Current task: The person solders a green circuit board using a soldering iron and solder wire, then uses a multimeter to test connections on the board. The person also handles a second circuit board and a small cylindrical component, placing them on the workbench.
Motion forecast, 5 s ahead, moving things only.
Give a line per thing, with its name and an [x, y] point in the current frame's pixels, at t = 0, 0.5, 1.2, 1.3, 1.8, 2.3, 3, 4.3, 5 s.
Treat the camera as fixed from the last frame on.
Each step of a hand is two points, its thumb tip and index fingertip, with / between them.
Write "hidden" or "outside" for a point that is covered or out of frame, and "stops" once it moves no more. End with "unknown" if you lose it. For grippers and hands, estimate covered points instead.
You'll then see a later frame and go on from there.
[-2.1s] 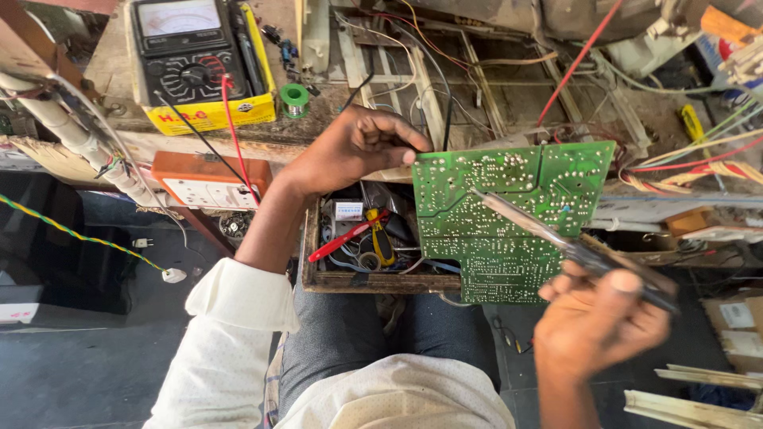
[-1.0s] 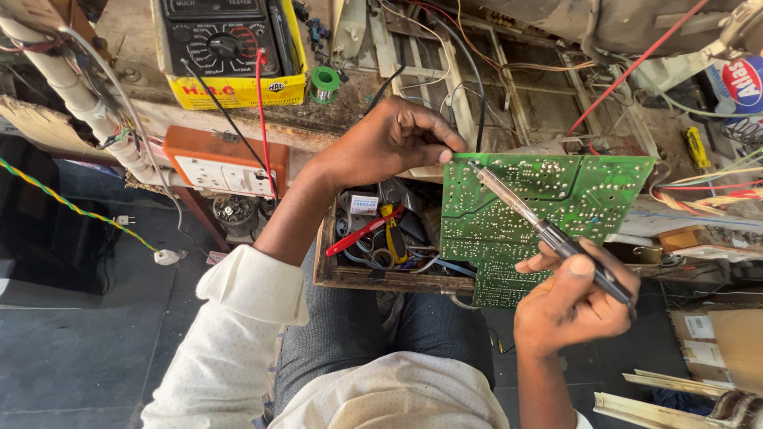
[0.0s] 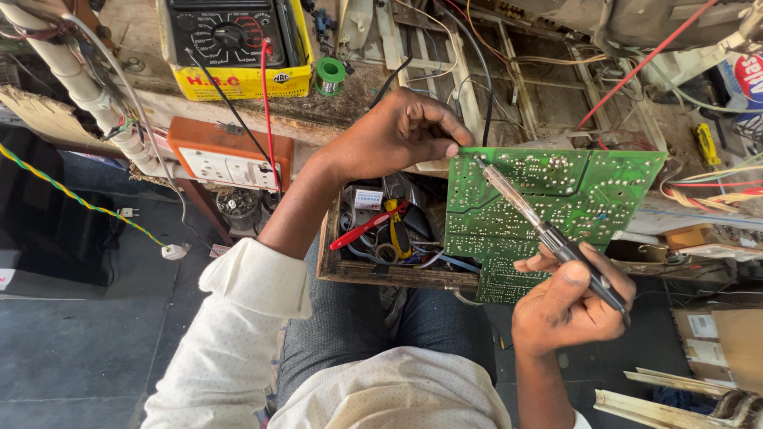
black-handled soldering iron: [551, 235] [537, 249] [579, 244] [582, 244] [572, 236] [574, 237] [561, 234] [545, 228] [539, 231]
green solder wire spool: [330, 75] [330, 75] [330, 75] [330, 75] [330, 75] [331, 64] [368, 164] [399, 181] [404, 177]
left hand: [456, 154]/[471, 145] [458, 152]/[473, 143] [461, 152]/[478, 143] [459, 151]/[477, 143] [462, 149]/[480, 140] [317, 74]/[328, 51] [395, 170]/[391, 162] [423, 186]/[420, 182] [425, 182]/[421, 177]
right hand: [577, 268]/[586, 249] [540, 277]/[573, 257] [642, 259]/[600, 263] [638, 259]/[600, 258] [617, 262]/[599, 248] [614, 262]/[585, 252] [603, 262]/[594, 251] [583, 247]/[576, 238] [576, 260]/[568, 247]

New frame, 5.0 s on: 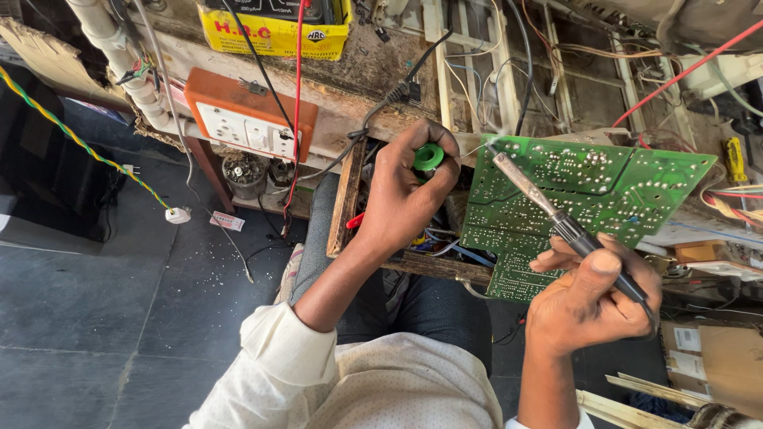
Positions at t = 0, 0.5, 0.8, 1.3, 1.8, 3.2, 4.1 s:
black-handled soldering iron: [566, 225] [566, 224] [565, 225] [565, 228] [581, 236] [575, 229] [565, 238]
green solder wire spool: [427, 158] [429, 157] [419, 154] [434, 156] [420, 151] [440, 154] [466, 107]
left hand: [451, 164]/[448, 158] [454, 161]/[452, 157] [453, 155]/[456, 142] [467, 163]/[476, 145] [454, 159]/[454, 137] [464, 159]/[463, 122] [491, 125]/[508, 99]
right hand: [606, 258]/[593, 245] [607, 256]/[594, 243] [606, 257]/[593, 243] [602, 255]/[589, 239] [629, 271]/[606, 254] [620, 260]/[600, 248] [590, 277]/[603, 256]

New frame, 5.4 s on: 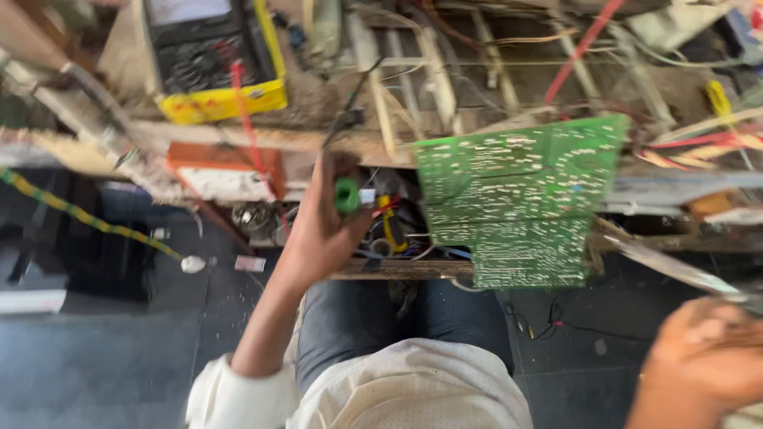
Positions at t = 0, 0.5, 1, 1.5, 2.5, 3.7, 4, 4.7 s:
black-handled soldering iron: [709, 284] outside hidden hidden hidden hidden hidden hidden
green solder wire spool: [346, 195] [351, 237] [361, 235] [372, 232] [359, 241] stops
brown circuit board with green underside and dangling wires: hidden [487, 340] [487, 340] [487, 340] [539, 347] outside outside [552, 330]
left hand: [366, 208]/[353, 161] [386, 240]/[386, 211] [412, 230]/[410, 203] [454, 224]/[438, 191] [442, 350]/[440, 321] outside outside [481, 354]/[486, 338]
right hand: outside outside [706, 275]/[699, 274] [520, 336]/[519, 342] [573, 350]/[560, 350] outside outside [511, 307]/[519, 317]

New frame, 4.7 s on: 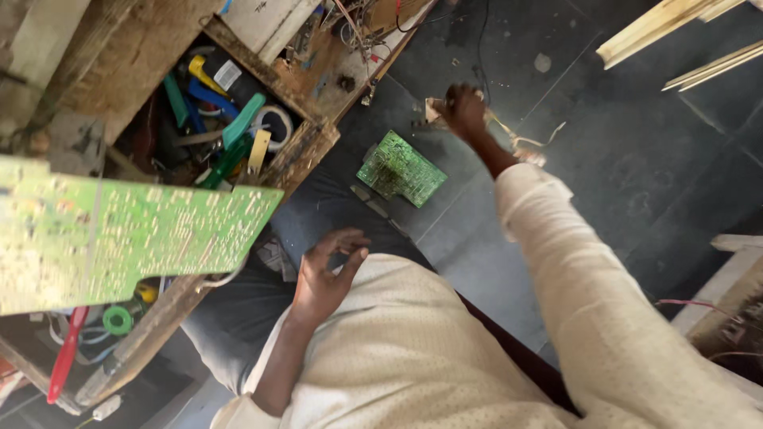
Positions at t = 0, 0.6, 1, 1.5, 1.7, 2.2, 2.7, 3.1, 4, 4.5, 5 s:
brown circuit board with green underside and dangling wires: [453, 113] [436, 134] [468, 151] stops
orange circuit board with green underside and metal heat sinks: [401, 169] [401, 169] [400, 164] [420, 156] [442, 157] [387, 340] outside [345, 392] outside [335, 350] [306, 327]
left hand: [363, 251]/[357, 230] [366, 238]/[358, 222] [372, 237]/[367, 223] [378, 237]/[371, 217] [392, 240]/[370, 195] [384, 298]/[400, 257] [393, 316]/[391, 316] [388, 307]/[394, 297] [403, 320]/[394, 270] [313, 343]/[339, 297] [279, 340]/[302, 303]
right hand: [430, 102]/[450, 98] [416, 163]/[412, 154] [413, 182]/[419, 155] [432, 175]/[428, 160] [484, 172]/[467, 167] [511, 241]/[533, 273] [573, 260]/[597, 248] [549, 229]/[542, 192] [515, 240]/[505, 209] [420, 72]/[408, 62] outside

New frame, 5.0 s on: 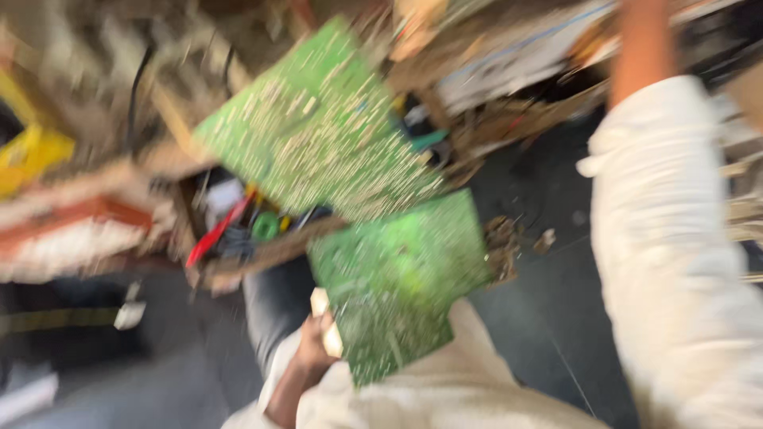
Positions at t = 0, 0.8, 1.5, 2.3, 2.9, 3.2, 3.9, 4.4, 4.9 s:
black-handled soldering iron: hidden [521, 244] [467, 267] [392, 266] [402, 251] [437, 253] [454, 260] stops
orange circuit board with green underside and metal heat sinks: [399, 280] [391, 272] [395, 272] [385, 277] [377, 279] [387, 274] [390, 271] stops
left hand: [327, 315]/[351, 296] [322, 311]/[358, 287] [323, 306]/[362, 285] [334, 295]/[363, 281] stops
right hand: outside [556, 232]/[553, 235] [494, 266]/[485, 253] [394, 276]/[395, 263] [389, 263]/[393, 247] [445, 247]/[443, 229] [467, 257]/[464, 242] [467, 254]/[464, 241] [472, 259]/[467, 245]

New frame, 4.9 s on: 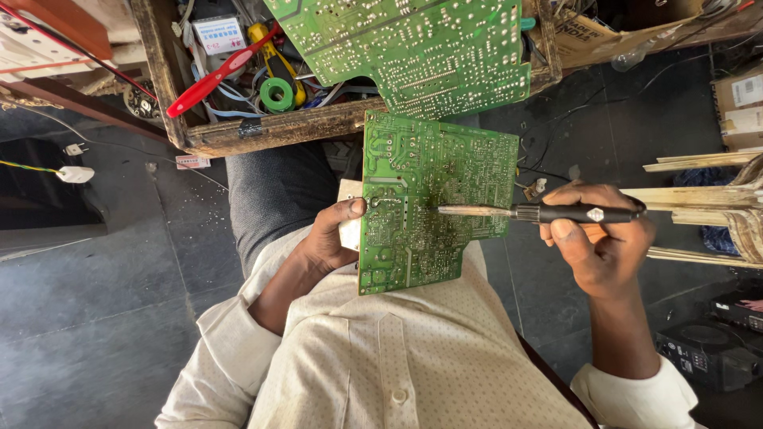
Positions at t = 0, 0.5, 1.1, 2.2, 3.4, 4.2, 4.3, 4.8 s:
black-handled soldering iron: [533, 213] [531, 224] [536, 230] [703, 81] [565, 220] [547, 214] [548, 215] [540, 220]
orange circuit board with green underside and metal heat sinks: [432, 200] [433, 199] [435, 202] [423, 237] [446, 209] [449, 195] stops
left hand: [358, 204]/[396, 203] [355, 204]/[396, 200] [355, 202]/[397, 201] [380, 255]/[397, 242] [408, 220]/[431, 192] [415, 195]/[435, 185] [418, 198]/[436, 183] [408, 181]/[434, 180]
right hand: [558, 218]/[554, 200] [556, 233]/[553, 211] [559, 241]/[559, 218] [749, 92]/[720, 96] [614, 214]/[586, 220] [590, 223]/[577, 214] [590, 226]/[577, 214] [570, 229]/[570, 217]

